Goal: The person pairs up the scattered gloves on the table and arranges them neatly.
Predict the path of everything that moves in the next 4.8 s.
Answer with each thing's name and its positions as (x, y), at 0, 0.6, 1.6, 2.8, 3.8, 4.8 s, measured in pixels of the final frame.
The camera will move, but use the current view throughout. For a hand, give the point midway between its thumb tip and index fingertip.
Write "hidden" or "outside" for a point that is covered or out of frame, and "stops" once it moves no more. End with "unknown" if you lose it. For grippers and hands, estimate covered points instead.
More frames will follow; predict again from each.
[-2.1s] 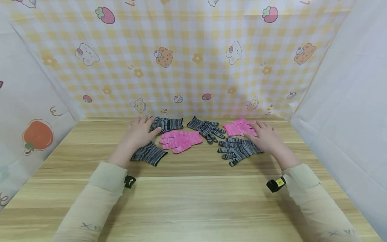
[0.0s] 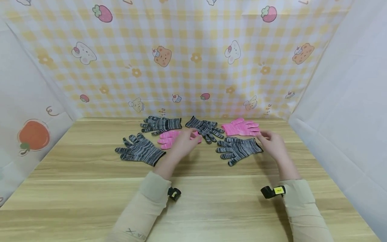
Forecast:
left hand: (198, 132) (208, 135) (213, 139) (215, 140) (218, 144) (219, 146)
right hand: (258, 132) (258, 136) (259, 140) (257, 146) (256, 143) (255, 133)

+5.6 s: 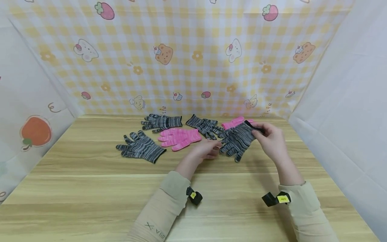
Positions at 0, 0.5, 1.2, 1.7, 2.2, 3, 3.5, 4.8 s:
gray striped knit glove: (238, 139) (234, 141) (229, 147) (229, 150) (228, 151) (226, 149) (224, 151) (229, 152)
right hand: (251, 128) (244, 134) (241, 155) (237, 167) (235, 169) (233, 166) (232, 162) (240, 149)

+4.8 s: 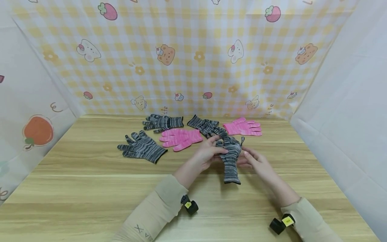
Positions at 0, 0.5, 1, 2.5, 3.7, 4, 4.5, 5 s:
gray striped knit glove: (230, 153) (232, 156) (234, 159) (233, 166) stops
left hand: (222, 144) (223, 144) (223, 145) (222, 147) (220, 150) (218, 148) (217, 147) (222, 153)
right hand: (241, 150) (241, 152) (242, 152) (239, 159) stops

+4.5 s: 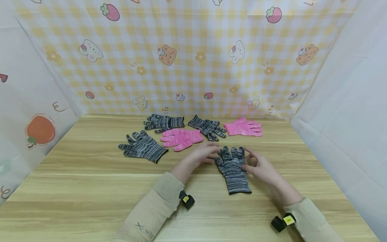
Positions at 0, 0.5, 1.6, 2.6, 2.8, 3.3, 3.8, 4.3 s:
left hand: (218, 147) (223, 153) (223, 168) (223, 160) (221, 156) (210, 140) (195, 125) (188, 118)
right hand: (242, 158) (240, 158) (236, 169) (237, 164) (237, 161) (238, 152) (236, 136) (233, 125)

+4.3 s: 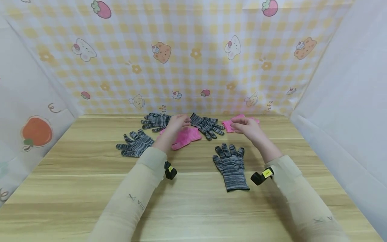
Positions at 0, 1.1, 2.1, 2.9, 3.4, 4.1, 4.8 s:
right hand: (230, 123) (221, 115) (218, 115) (214, 116) (216, 116) stops

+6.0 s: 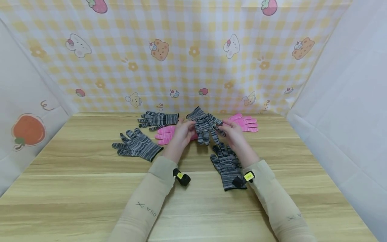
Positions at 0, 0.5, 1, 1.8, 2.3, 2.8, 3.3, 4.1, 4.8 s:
gray striped knit glove: (205, 124) (205, 122) (204, 121) (206, 126) (206, 127) (207, 128) (209, 128) (209, 133) (211, 135)
left hand: (186, 120) (187, 118) (186, 118) (188, 120) (187, 120) (190, 120) (190, 120) (197, 123) (200, 125)
right hand: (218, 124) (216, 130) (215, 134) (218, 140) (218, 140) (221, 138) (224, 136) (228, 133) (228, 134)

